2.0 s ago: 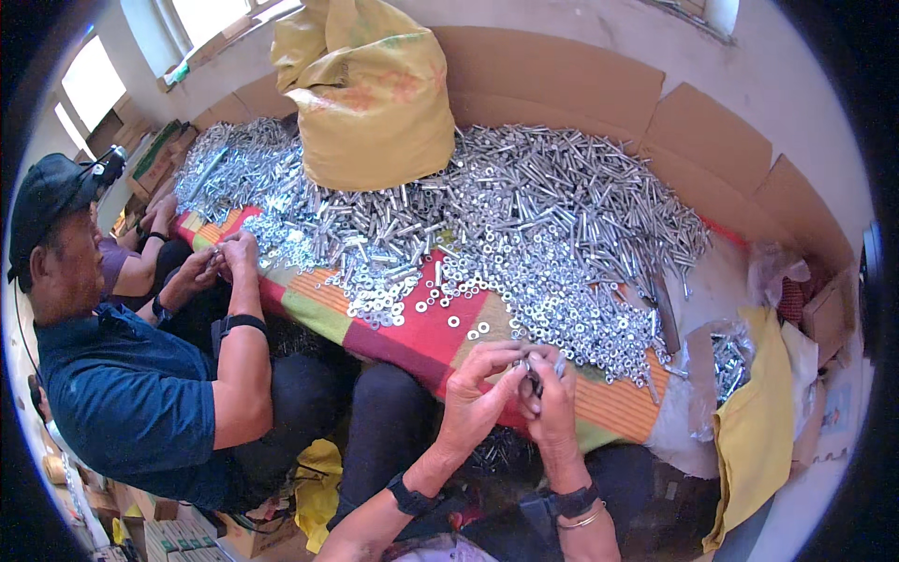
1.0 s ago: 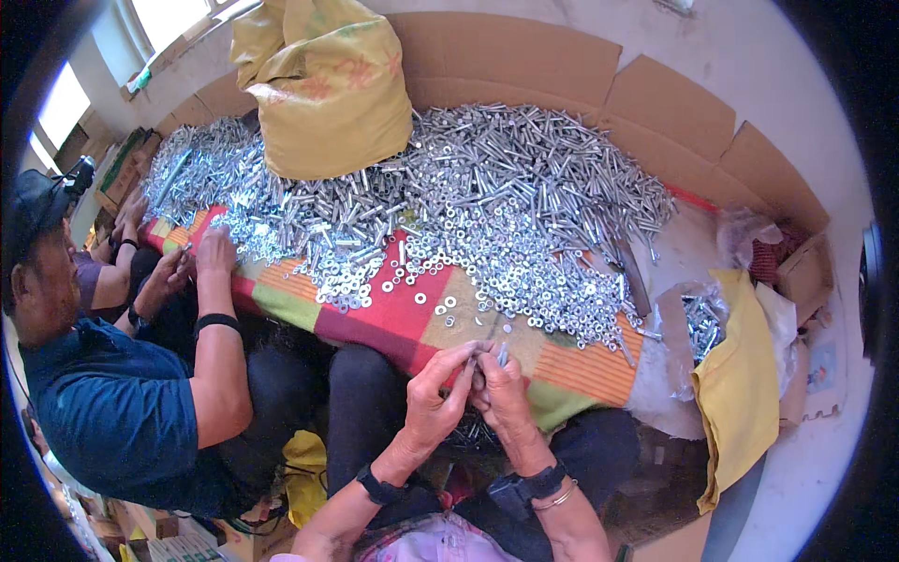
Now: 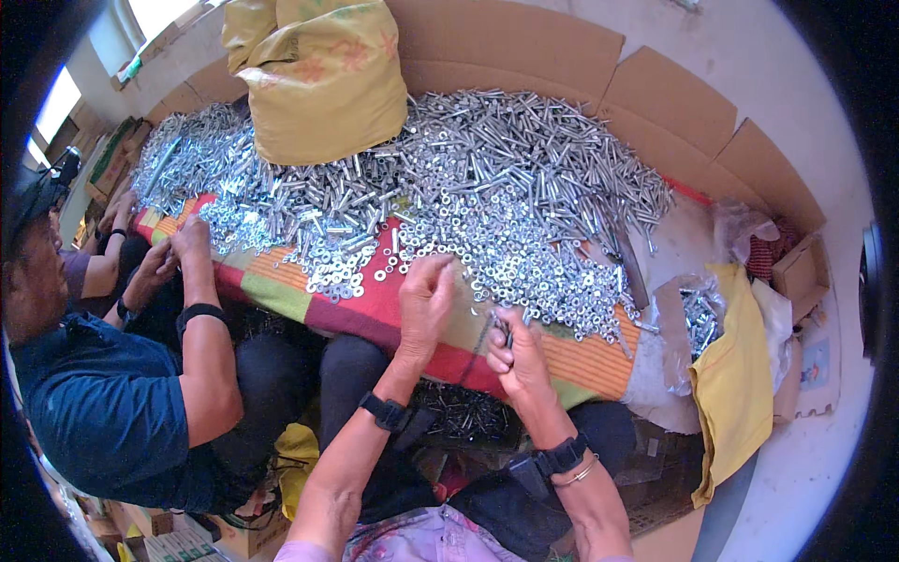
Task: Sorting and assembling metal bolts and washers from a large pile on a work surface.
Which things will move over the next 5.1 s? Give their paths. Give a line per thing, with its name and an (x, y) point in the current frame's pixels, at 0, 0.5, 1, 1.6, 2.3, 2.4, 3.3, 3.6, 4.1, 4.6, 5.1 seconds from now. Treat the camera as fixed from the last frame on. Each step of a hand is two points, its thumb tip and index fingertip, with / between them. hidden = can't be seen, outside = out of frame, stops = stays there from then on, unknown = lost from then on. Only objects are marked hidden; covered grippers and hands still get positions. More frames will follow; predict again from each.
bunch of metal bolts: (504, 333) (508, 332) (514, 331) (503, 340) (515, 345) (522, 338) (516, 338) (516, 332) (521, 333) (513, 339) (526, 344)
left hand: (448, 271)/(450, 260) (465, 266)/(462, 254) (475, 270)/(472, 260) (477, 327)/(481, 312) (476, 346)/(479, 328) (484, 347)/(487, 325) (472, 285)/(468, 272) (473, 275)/(470, 267) (474, 282)/(475, 276) (489, 318)/(487, 311) (493, 326)/(502, 309)
right hand: (503, 309)/(493, 316) (507, 307)/(494, 313) (515, 307)/(502, 311) (498, 318)/(493, 327) (498, 330)/(500, 311) (501, 326)/(502, 312) (520, 315)/(509, 321) (519, 309)/(510, 316) (523, 308)/(508, 307) (512, 313)/(504, 319) (519, 314)/(519, 300)

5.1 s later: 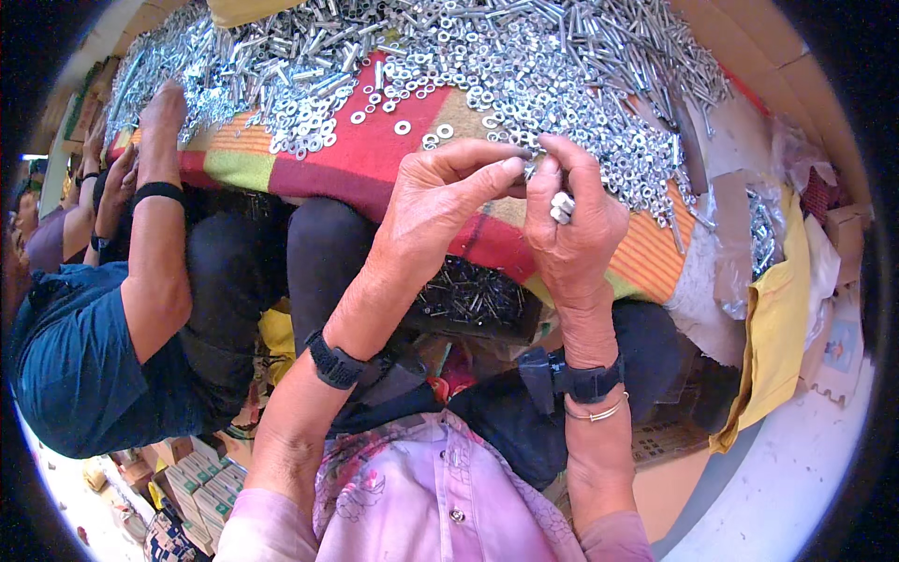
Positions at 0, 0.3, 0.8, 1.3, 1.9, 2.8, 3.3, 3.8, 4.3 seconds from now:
bunch of metal bolts: (560, 205) (588, 184) (534, 213) (594, 275) (497, 421) (461, 411) (461, 400) (521, 348) (473, 330)
sleeved anchor bolt: (535, 169) (539, 173) (519, 217) (540, 272) (473, 423) (440, 409) (425, 394) hidden hidden
left hand: (513, 173)/(526, 151) (516, 186)/(532, 160) (518, 225)/(539, 192) (468, 270)/(484, 256) (470, 428)/(476, 412) (422, 402)/(432, 399) (408, 384)/(419, 385) (399, 363)/(406, 339) (458, 376)/(444, 315)
right hand: (552, 160)/(552, 139) (553, 156)/(548, 145) (518, 194)/(513, 208) (569, 252)/(553, 242) (491, 401)/(469, 406) (457, 408)/(453, 420) (437, 399)/(443, 408) (504, 342)/(495, 348) (475, 308)/(454, 302)

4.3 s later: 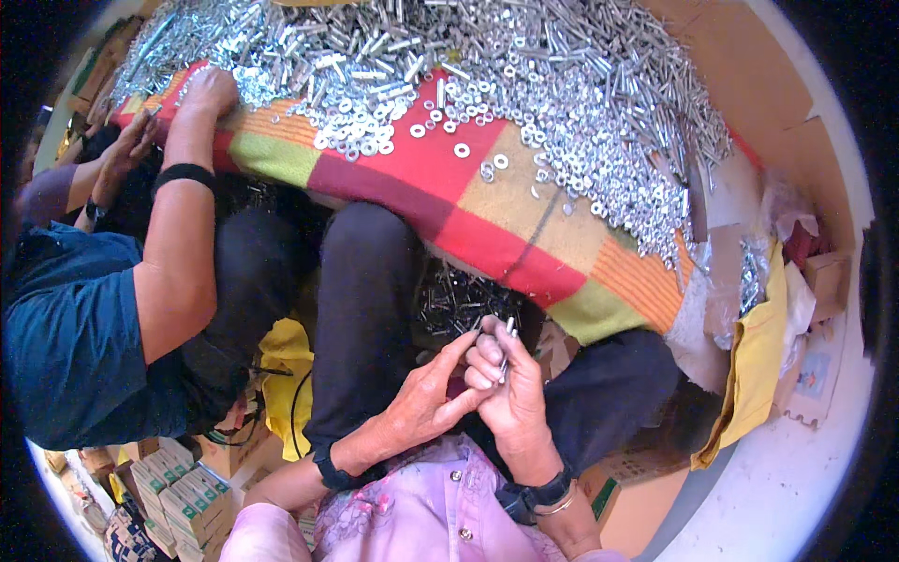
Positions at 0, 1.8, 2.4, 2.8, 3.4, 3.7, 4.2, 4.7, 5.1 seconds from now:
bunch of metal bolts: (506, 348) (601, 194) (583, 194) (569, 197) (543, 218) (554, 221) (545, 222) (540, 219) (554, 219)
metal bolt sleeve: hidden (466, 124) (507, 200) (493, 206) (509, 205) hidden hidden hidden hidden
flat metal washer: (500, 162) (500, 162) (500, 162) (500, 162) (500, 162) (500, 162) (504, 165) (526, 198) hidden
left hand: (488, 391)/(478, 333) (466, 137)/(458, 129) (497, 213)/(503, 200) (496, 213)/(503, 206) (512, 207)/(512, 199) (501, 199)/(504, 184) (505, 187)/(507, 173) (514, 213)/(520, 195) (469, 131)/(464, 120)
right hand: (509, 328)/(490, 321) (581, 189)/(567, 183) (557, 188)/(552, 199) (552, 192)/(545, 207) (531, 208)/(522, 215) (563, 195)/(544, 197) (546, 200)/(537, 200) (540, 199)/(537, 203) (555, 194)/(545, 192)

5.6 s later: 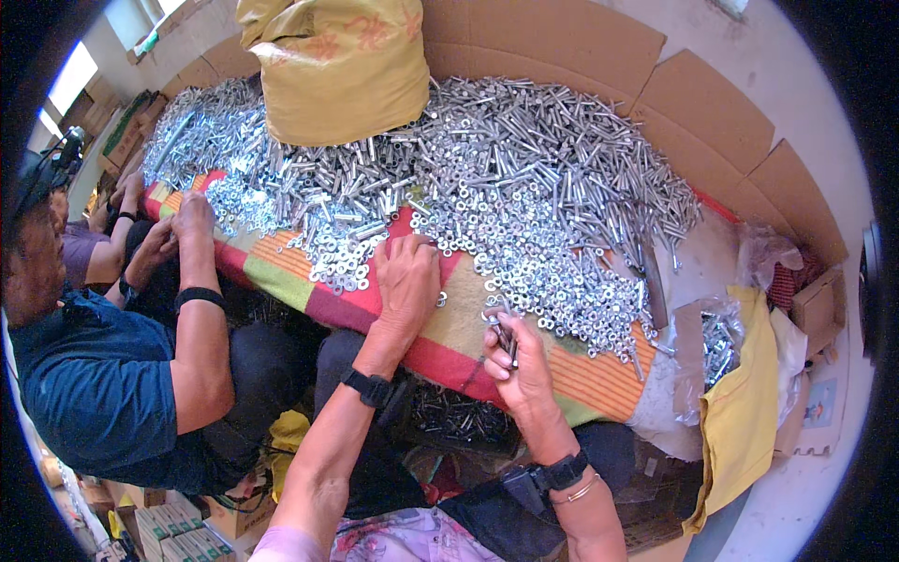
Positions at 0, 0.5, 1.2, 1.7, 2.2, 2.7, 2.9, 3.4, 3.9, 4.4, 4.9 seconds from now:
bunch of metal bolts: (506, 339) (497, 334) (506, 341) (500, 344) (519, 335) (518, 345) (521, 365) (521, 387) (520, 388) (515, 358) (509, 322)
small hex nut: hidden hidden hidden (486, 326) (488, 339) (488, 365) (486, 381) (485, 401) (490, 407) hidden hidden
left hand: (436, 256)/(432, 252) (475, 330)/(477, 320) (442, 263)/(439, 256) (482, 333)/(482, 321) (481, 350)/(488, 329) (480, 372)/(493, 348) (475, 388)/(486, 364) (477, 406)/(486, 389) (484, 415)/(492, 391) (479, 405)/(488, 383) (383, 304)/(387, 291)
right hand: (507, 317)/(492, 314) (498, 318)/(495, 326) (504, 318)/(497, 318) (500, 321)/(494, 329) (504, 328)/(511, 308) (504, 341)/(498, 338) (504, 360)/(499, 358) (502, 381)/(501, 377) (504, 383)/(500, 383) (476, 370)/(468, 372) (491, 312)/(488, 315)

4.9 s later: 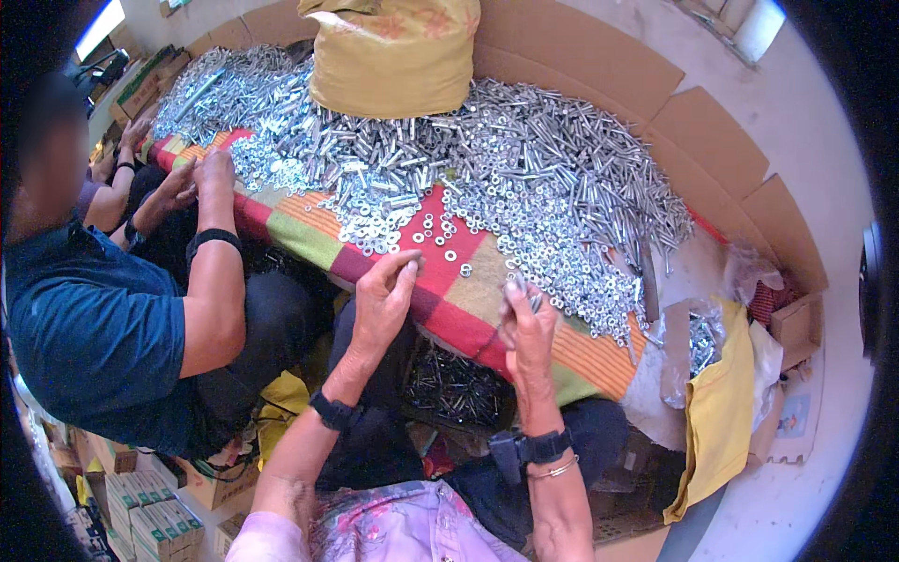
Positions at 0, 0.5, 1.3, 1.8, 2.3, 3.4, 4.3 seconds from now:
bunch of metal bolts: (528, 295) (489, 327) (508, 338) (517, 339) (513, 356) (509, 350) (507, 311)
left hand: (414, 267)/(418, 256) (443, 240)/(441, 231) (495, 335)/(500, 321) (502, 350)/(513, 328) (479, 364)/(486, 340) (406, 257)/(406, 247) (421, 227)/(420, 231)
right hand: (513, 285)/(509, 288) (486, 320)/(481, 318) (509, 328)/(499, 327) (512, 331)/(501, 330) (496, 345)/(494, 338) (488, 346)/(478, 339) (510, 300)/(499, 308)

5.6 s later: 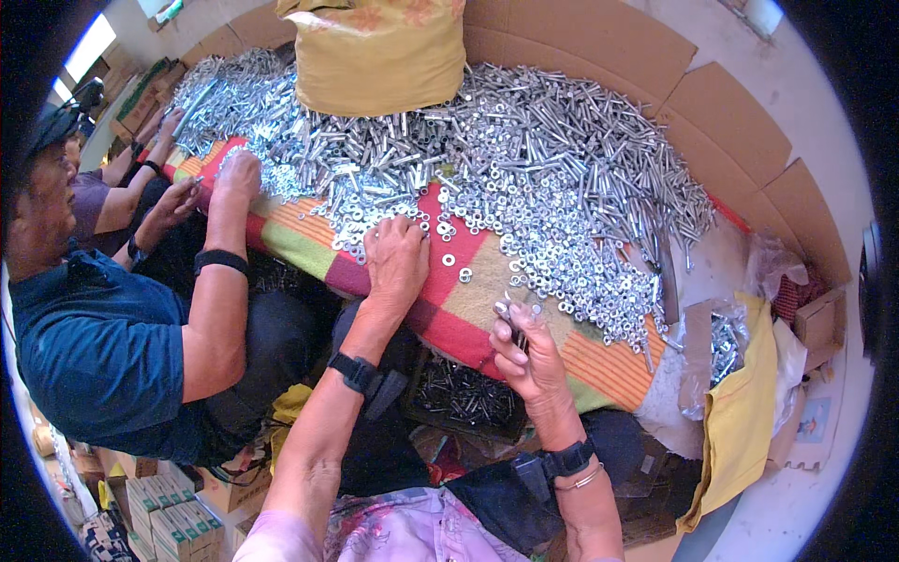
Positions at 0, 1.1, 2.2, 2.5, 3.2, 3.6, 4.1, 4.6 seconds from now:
bunch of metal bolts: (514, 323) (500, 332) (508, 339) (512, 334) (536, 355) (548, 351) (527, 356) (476, 376)
small hex nut: hidden hidden hidden (499, 314) (514, 328) (513, 343) hidden hidden
left hand: (426, 241)/(422, 235) (472, 327)/(474, 318) (432, 233)/(427, 227) (491, 318)/(490, 309) (505, 337)/(513, 320) (506, 351)/(517, 329) (496, 363)/(511, 339) (466, 376)/(472, 341)
right hand: (519, 313)/(503, 304) (493, 316)/(485, 321) (508, 319)/(499, 319) (514, 313)/(506, 312) (530, 322)/(535, 307) (534, 324)/(531, 316) (512, 335)/(504, 332) (462, 360)/(450, 356)

